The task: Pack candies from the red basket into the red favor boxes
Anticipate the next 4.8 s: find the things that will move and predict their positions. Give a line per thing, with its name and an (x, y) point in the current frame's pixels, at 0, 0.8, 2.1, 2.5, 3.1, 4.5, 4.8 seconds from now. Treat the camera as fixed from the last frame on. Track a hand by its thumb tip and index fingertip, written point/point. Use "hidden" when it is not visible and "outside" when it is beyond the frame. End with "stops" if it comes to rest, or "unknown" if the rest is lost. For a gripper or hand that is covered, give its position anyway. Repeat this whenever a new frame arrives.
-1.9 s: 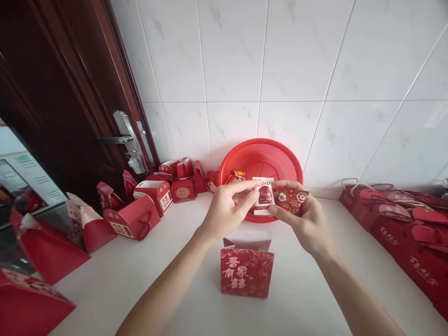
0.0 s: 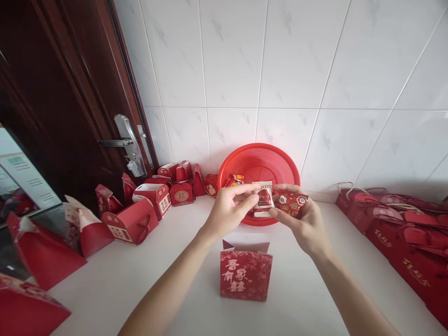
dark red flower-patterned candy packet: (290, 202) (295, 202) hidden hidden hidden (291, 229) (290, 224)
left hand: (261, 196)/(263, 186) (260, 195)/(254, 166) (247, 186)/(245, 181) (246, 186)/(242, 181) (245, 208)/(249, 209) (246, 214)/(248, 208) (242, 204)/(243, 202)

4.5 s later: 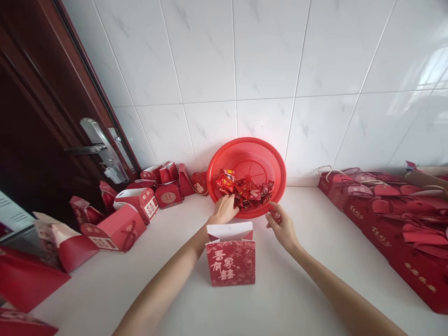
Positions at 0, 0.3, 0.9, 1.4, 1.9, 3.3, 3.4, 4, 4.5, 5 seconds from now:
pink and white cartoon candy packet: hidden (224, 196) (234, 193) (237, 163) (244, 175) stops
yellow and red candy packet: (226, 179) (226, 179) (226, 179) (226, 179) (226, 179) (228, 176) (227, 173) stops
left hand: (235, 207)/(237, 201) (230, 198)/(231, 196) (230, 188)/(228, 194) (239, 176)/(238, 167) (235, 212)/(238, 196) (222, 181)/(225, 186) (224, 174)/(227, 178) (241, 186)/(243, 184) (254, 194)/(257, 192) (229, 166)/(229, 168)

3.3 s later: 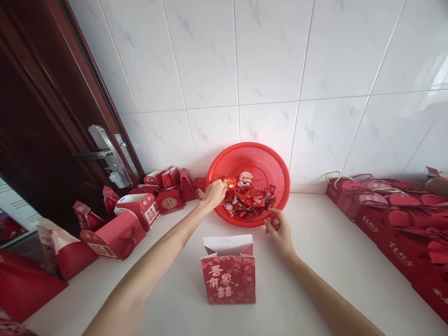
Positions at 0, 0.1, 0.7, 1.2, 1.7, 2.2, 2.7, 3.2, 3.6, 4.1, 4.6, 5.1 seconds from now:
dark red flower-patterned candy packet: (274, 221) (273, 222) (274, 222) (275, 220) (277, 221) (276, 222) (276, 221) (276, 221) (276, 221) (276, 221) (276, 220) (278, 212)
small red and white wrapped candy: hidden hidden hidden hidden hidden hidden hidden hidden (245, 189) (235, 190) (237, 192) (235, 197)
left hand: (224, 187)/(227, 192) (226, 180)/(229, 184) (243, 193)/(246, 190) (256, 201)/(260, 198) (231, 172)/(231, 173) (228, 179)/(231, 165) (252, 206)/(255, 207) (255, 201)/(255, 196) (245, 189)/(247, 188) (234, 185)/(234, 184) (235, 186)/(234, 189) (236, 191)/(236, 188)

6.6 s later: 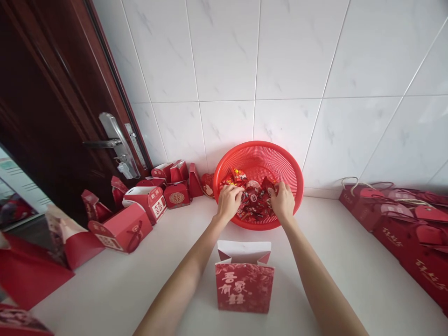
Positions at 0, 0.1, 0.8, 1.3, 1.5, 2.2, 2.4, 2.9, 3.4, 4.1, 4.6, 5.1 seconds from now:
white and red CANDY packet: hidden hidden hidden hidden hidden hidden hidden hidden hidden (326, 282) (326, 282) (295, 232)
dark red flower-patterned candy packet: hidden hidden hidden hidden hidden hidden hidden hidden hidden (289, 208) (324, 249) (303, 223)
left hand: (240, 191)/(245, 191) (241, 193)/(247, 192) (237, 190)/(242, 190) (233, 188)/(238, 187) (232, 186)/(237, 185) (232, 185)/(237, 183) (232, 185)/(236, 183) (235, 190)/(239, 187) (236, 192)/(241, 188) (241, 192)/(246, 190) (239, 193)/(244, 193) (254, 195)/(256, 194)
right hand: (273, 189)/(274, 187) (272, 191)/(273, 187) (259, 207)/(251, 199) (266, 197)/(262, 189) (264, 195)/(262, 187) (237, 216)/(241, 210) (241, 215)/(242, 207) (260, 203)/(255, 194) (258, 194)/(258, 188) (280, 187)/(276, 192) (326, 268)/(322, 256) (296, 240)/(289, 231)

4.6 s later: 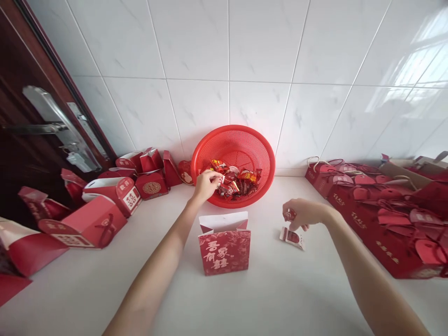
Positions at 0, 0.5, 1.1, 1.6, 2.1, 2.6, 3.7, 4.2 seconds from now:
white and red CANDY packet: (293, 238) (266, 203) (239, 165) (245, 163) (249, 166) (249, 163) (239, 162) (238, 165)
dark red flower-patterned candy packet: (290, 215) (274, 196) (263, 163) (277, 159) (280, 159) (281, 161) (274, 166) (269, 169)
left hand: (217, 178)/(223, 177) (231, 177)/(233, 177) (236, 167)/(235, 171) (241, 176)/(243, 170) (243, 181)/(247, 174) (246, 178)/(244, 164) (238, 173)/(241, 157) (233, 170)/(240, 162)
right hand: (291, 229)/(289, 220) (268, 211)/(263, 205) (246, 165)/(249, 160) (256, 158)/(260, 153) (257, 162)/(262, 154) (259, 166)/(262, 155) (249, 170)/(248, 153) (245, 173)/(249, 163)

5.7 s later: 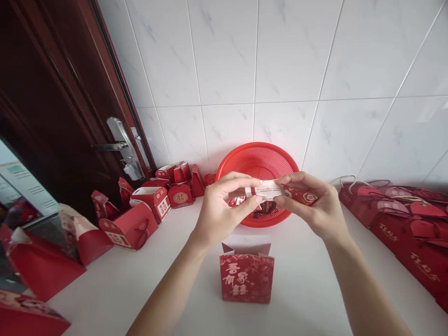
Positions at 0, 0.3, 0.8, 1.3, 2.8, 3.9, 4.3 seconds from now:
white and red CANDY packet: (265, 190) (267, 193) (261, 189) (260, 190) (262, 200) (257, 197) (256, 204)
dark red flower-patterned candy packet: (301, 196) (299, 198) (297, 193) (296, 191) (299, 201) (280, 203) (285, 205)
left hand: (262, 197)/(265, 186) (263, 198)/(274, 187) (265, 196)/(264, 184) (263, 193)/(265, 184) (269, 202)/(268, 195) (268, 202)/(264, 191) (266, 212)/(265, 199)
right hand: (274, 198)/(279, 187) (274, 201)/(280, 192) (275, 198)/(274, 180) (275, 191)/(273, 184) (282, 195)/(279, 197) (276, 199)/(271, 201) (274, 206)/(277, 200)

